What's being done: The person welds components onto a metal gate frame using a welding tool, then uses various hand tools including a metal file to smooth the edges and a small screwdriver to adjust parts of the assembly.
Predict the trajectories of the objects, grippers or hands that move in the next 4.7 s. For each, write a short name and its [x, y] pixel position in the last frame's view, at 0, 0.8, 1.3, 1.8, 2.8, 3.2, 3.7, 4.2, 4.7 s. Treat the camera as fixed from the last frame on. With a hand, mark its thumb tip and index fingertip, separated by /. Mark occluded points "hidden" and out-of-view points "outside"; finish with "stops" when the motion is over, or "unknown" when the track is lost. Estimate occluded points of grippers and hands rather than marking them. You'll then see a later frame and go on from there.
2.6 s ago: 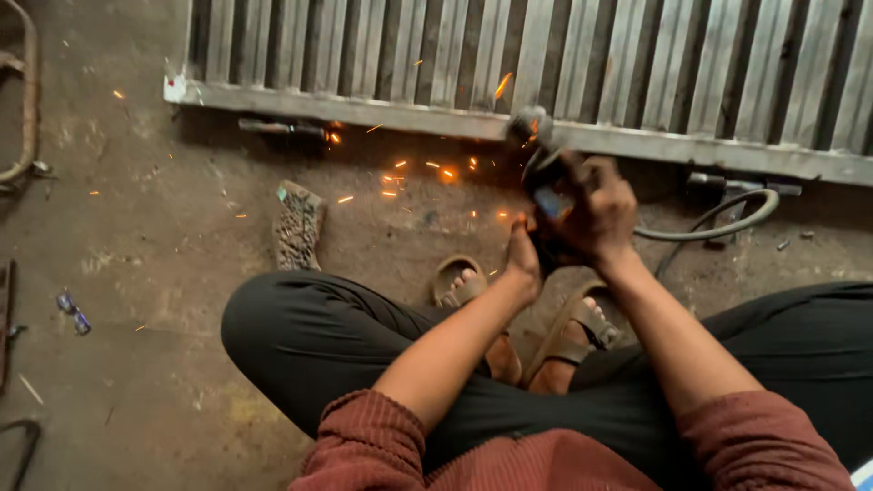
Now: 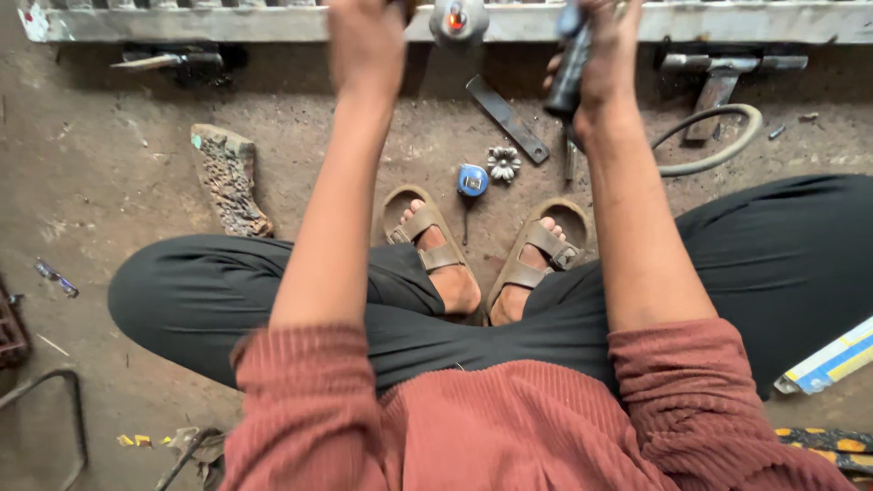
blue and black welding electrode holder: [572, 48] [508, 48] [501, 56] [501, 67] [560, 7] [573, 1] [592, 9] [609, 54] [632, 63]
black and yellow crumpled glove: hidden [501, 135] [503, 143] [505, 145] [505, 133] [485, 133] [492, 137] [504, 153] [505, 161]
right hand: [602, 0]/[591, 6] [486, 99]/[549, 4] [480, 107]/[537, 16] [478, 116]/[535, 22] [514, 42]/outside [509, 36]/outside [534, 65]/outside [552, 96]/[645, 44] [568, 95]/[664, 50]

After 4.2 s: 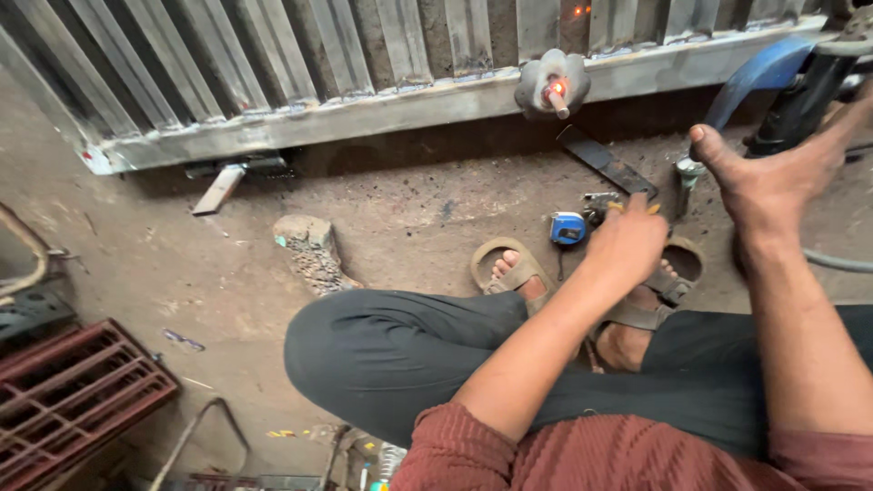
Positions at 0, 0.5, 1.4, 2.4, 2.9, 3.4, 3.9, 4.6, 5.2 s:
blue and black welding electrode holder: [791, 93] [836, 110] hidden outside stops
black and yellow crumpled glove: [629, 209] [632, 220] [544, 71] [492, 140] [471, 176] [466, 178] [465, 174] [464, 171] [469, 178]
metal flower ornament with stem: [552, 85] [552, 85] [562, 24] [539, 153] [523, 174] [526, 175] [522, 178] [526, 166] [527, 162]
flat metal file bar: [606, 164] [606, 164] [606, 164] [618, 161] [622, 150] [610, 155] [555, 223] [587, 228] [622, 183]
left hand: [647, 244]/[647, 234] [650, 250]/[646, 242] [544, 65]/[520, 61] [498, 165]/[509, 142] [493, 194]/[498, 180] [488, 195]/[496, 181] [497, 195]/[499, 184] [501, 180]/[497, 175] [511, 182]/[503, 175]
right hand: [707, 158]/[862, 91] [736, 163]/outside outside [619, 209]/[643, 172] [629, 190]/[667, 154] [620, 187]/[644, 159] [586, 228]/[595, 224] [598, 236]/[609, 231] [628, 209]/[645, 193]

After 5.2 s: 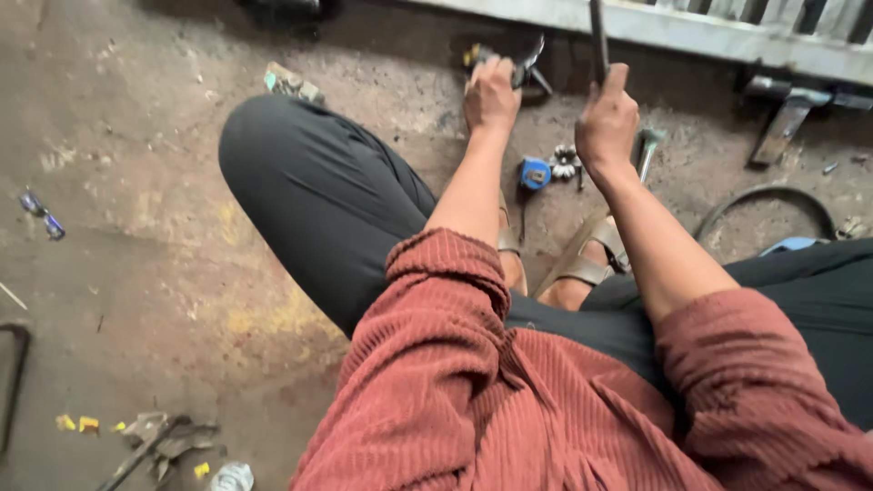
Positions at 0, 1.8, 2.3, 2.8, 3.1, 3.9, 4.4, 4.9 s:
black and yellow crumpled glove: [487, 63] hidden hidden hidden [456, 66] [497, 96] [515, 80] [508, 71]
metal flower ornament with stem: [529, 65] [508, 97] [508, 97] [508, 97] [508, 97] [523, 82] [539, 93] [528, 77]
flat metal file bar: [599, 44] [575, 71] [581, 67] [585, 70] [565, 73] [545, 103] [600, 64] [547, 66]
right hand: [595, 95]/[609, 78] [578, 95]/[591, 103] [584, 95]/[601, 98] [585, 96]/[602, 99] [579, 99]/[584, 111] [561, 123]/[563, 143] [605, 95]/[611, 112] [552, 116]/[561, 112]

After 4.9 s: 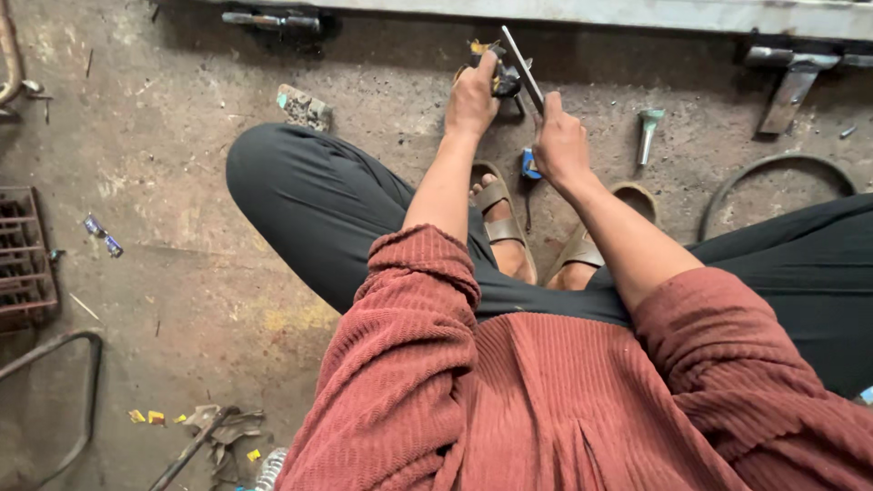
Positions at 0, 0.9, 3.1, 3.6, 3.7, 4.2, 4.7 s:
black and yellow crumpled glove: [491, 71] [488, 62] [513, 41] [591, 78] [591, 79] outside outside
metal flower ornament with stem: [510, 79] [510, 76] [487, 67] [487, 67] [487, 67] hidden hidden
flat metal file bar: [524, 71] [551, 40] [585, 113] [585, 113] [585, 113] [557, 104] [562, 109]
left hand: [489, 96]/[492, 59] [486, 86]/[495, 64] outside/[469, 4] [591, 46]/[587, 60] [597, 45]/[590, 65] outside outside
right hand: [539, 116]/[548, 111] [558, 69]/[571, 65] unknown

